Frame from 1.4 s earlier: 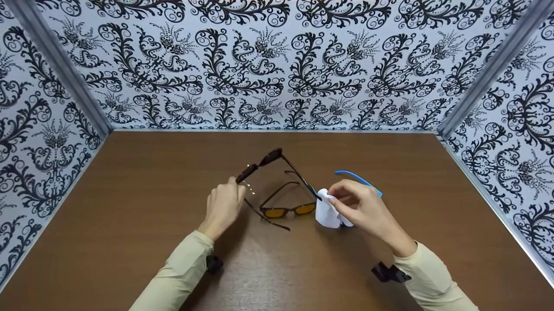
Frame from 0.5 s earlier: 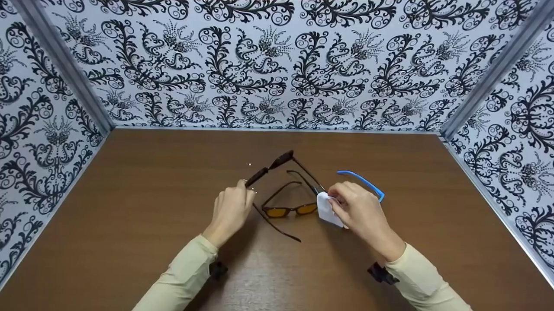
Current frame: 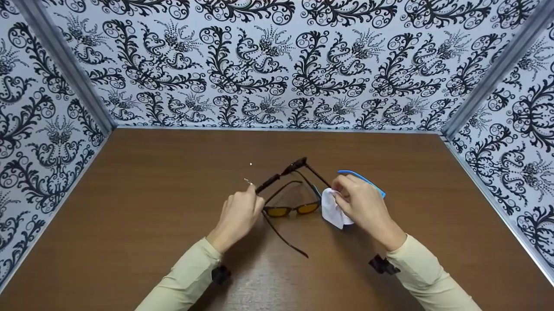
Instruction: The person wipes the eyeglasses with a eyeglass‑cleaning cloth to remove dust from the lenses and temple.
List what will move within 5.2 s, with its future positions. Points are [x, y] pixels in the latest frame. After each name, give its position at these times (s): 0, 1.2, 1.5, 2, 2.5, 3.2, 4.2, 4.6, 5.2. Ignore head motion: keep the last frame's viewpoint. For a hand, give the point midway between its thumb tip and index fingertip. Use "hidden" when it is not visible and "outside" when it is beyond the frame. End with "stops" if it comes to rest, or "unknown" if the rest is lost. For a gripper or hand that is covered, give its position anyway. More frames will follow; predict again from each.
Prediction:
dark-lensed sunglasses: [280, 175] [298, 187] [289, 183] [286, 177] [286, 180] [286, 178] [297, 176] [303, 177] [307, 182]
white cleaning cloth: [332, 209] [327, 209] [330, 218] [337, 222] [336, 212] [324, 213] [291, 223] [290, 223] [291, 216]
left hand: [260, 202] [270, 210] [265, 206] [260, 202] [267, 212] [268, 210] [279, 205] [286, 205] [287, 205]
right hand: [336, 195] [333, 193] [338, 204] [344, 208] [345, 201] [334, 206] [298, 222] [294, 217] [292, 214]

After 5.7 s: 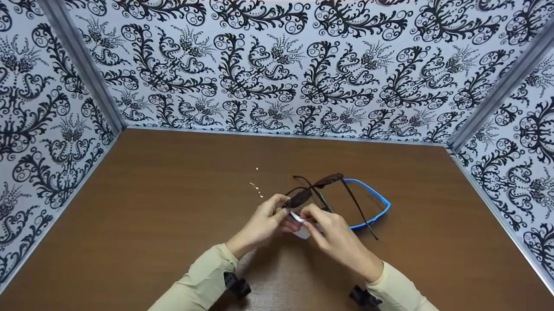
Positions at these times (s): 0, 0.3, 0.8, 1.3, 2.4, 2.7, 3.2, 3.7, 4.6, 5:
dark-lensed sunglasses: [313, 187] [309, 183] [299, 178] [287, 171] [302, 178] [310, 181] [318, 185] [321, 184] [325, 184] [320, 181]
white cleaning cloth: [300, 226] [306, 231] [324, 235] [340, 236] [322, 228] [317, 229] [312, 228] [303, 226] [299, 225] [307, 220]
left hand: [293, 210] [288, 207] [279, 203] [266, 199] [284, 204] [291, 207] [296, 211] [297, 210] [298, 207] [293, 202]
right hand: [303, 223] [312, 226] [330, 229] [345, 222] [324, 216] [319, 214] [314, 213] [311, 212] [306, 213] [321, 211]

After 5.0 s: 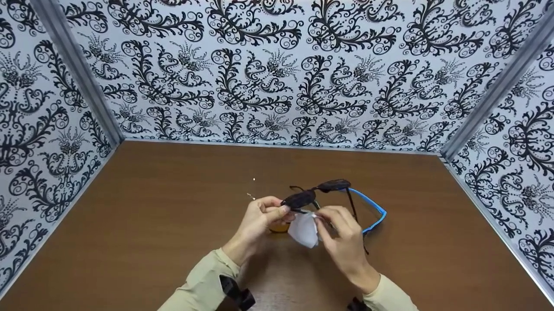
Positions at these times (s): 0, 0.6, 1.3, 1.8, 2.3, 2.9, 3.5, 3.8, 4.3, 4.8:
dark-lensed sunglasses: [316, 190] [306, 188] [289, 182] [255, 172] [216, 155] [208, 158] [219, 193] [215, 194] stops
white cleaning cloth: [304, 230] [329, 223] [342, 217] [370, 214] [374, 218] [373, 220] [372, 221] [378, 217] stops
left hand: [289, 212] [282, 211] [265, 205] [228, 193] [189, 176] [184, 171] [200, 203] [197, 211] [198, 210] [258, 223]
right hand: [317, 220] [342, 214] [368, 209] [394, 208] [396, 210] unknown

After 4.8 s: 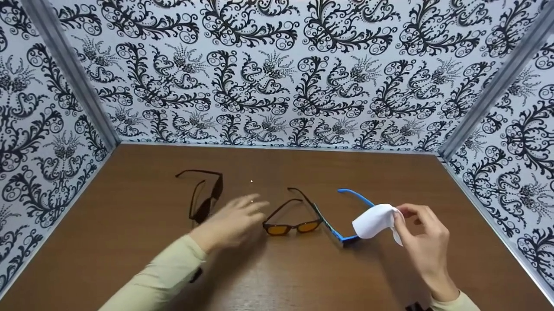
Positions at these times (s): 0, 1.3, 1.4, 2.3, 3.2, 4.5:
amber-lensed sunglasses: [293, 227] [291, 227] [291, 227] [293, 209] [314, 196] [314, 197]
white cleaning cloth: [375, 221] [370, 225] [371, 225] [364, 220] [319, 221] [311, 225]
left hand: [255, 226] [269, 241] [268, 240] [268, 223] [294, 225] [293, 228]
right hand: [400, 214] [394, 218] [394, 218] [384, 209] [317, 201] [304, 215]

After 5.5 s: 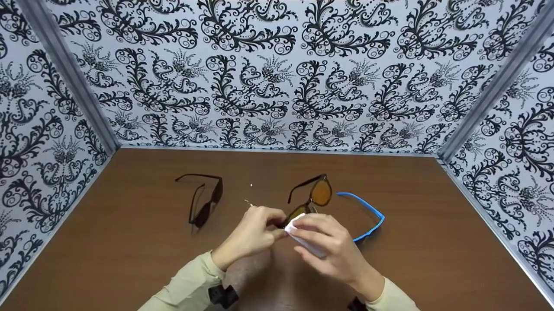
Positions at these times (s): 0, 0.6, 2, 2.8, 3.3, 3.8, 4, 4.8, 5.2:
amber-lensed sunglasses: [309, 204] [311, 212] [312, 223] [311, 225] [313, 228] [315, 232] [313, 229] [311, 220] [302, 200]
white cleaning cloth: [302, 235] [310, 230] [341, 222] [339, 230] [327, 237] [341, 218] [328, 230] [331, 234] [329, 238]
left hand: [288, 234] [290, 242] [285, 250] [283, 250] [287, 249] [287, 254] [287, 252] [289, 246] [280, 221]
right hand: [295, 242] [304, 227] [344, 210] [340, 216] [325, 225] [338, 216] [326, 225] [330, 226] [332, 231]

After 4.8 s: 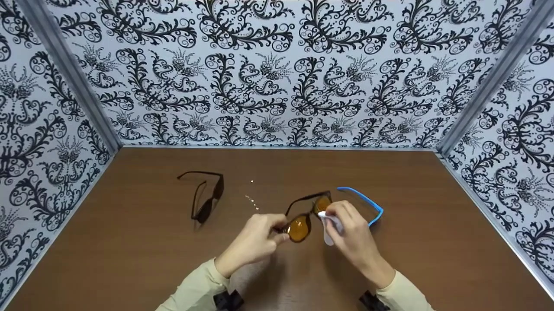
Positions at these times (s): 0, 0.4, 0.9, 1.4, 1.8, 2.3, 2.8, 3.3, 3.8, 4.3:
amber-lensed sunglasses: [311, 213] [301, 194] [282, 185] [294, 188] [304, 194] [309, 203] [304, 209] [306, 205] stops
white cleaning cloth: [330, 226] [328, 231] [312, 233] [295, 229] [300, 224] [303, 218] [304, 221] [301, 222] [303, 227] [292, 227]
left hand: [289, 239] [280, 214] [265, 207] [276, 211] [284, 218] [290, 227] [292, 233] [287, 232] [293, 235] [295, 238]
right hand: [329, 219] [331, 223] [316, 225] [301, 219] [305, 215] [307, 213] [305, 213] [302, 216] [302, 214] [288, 225]

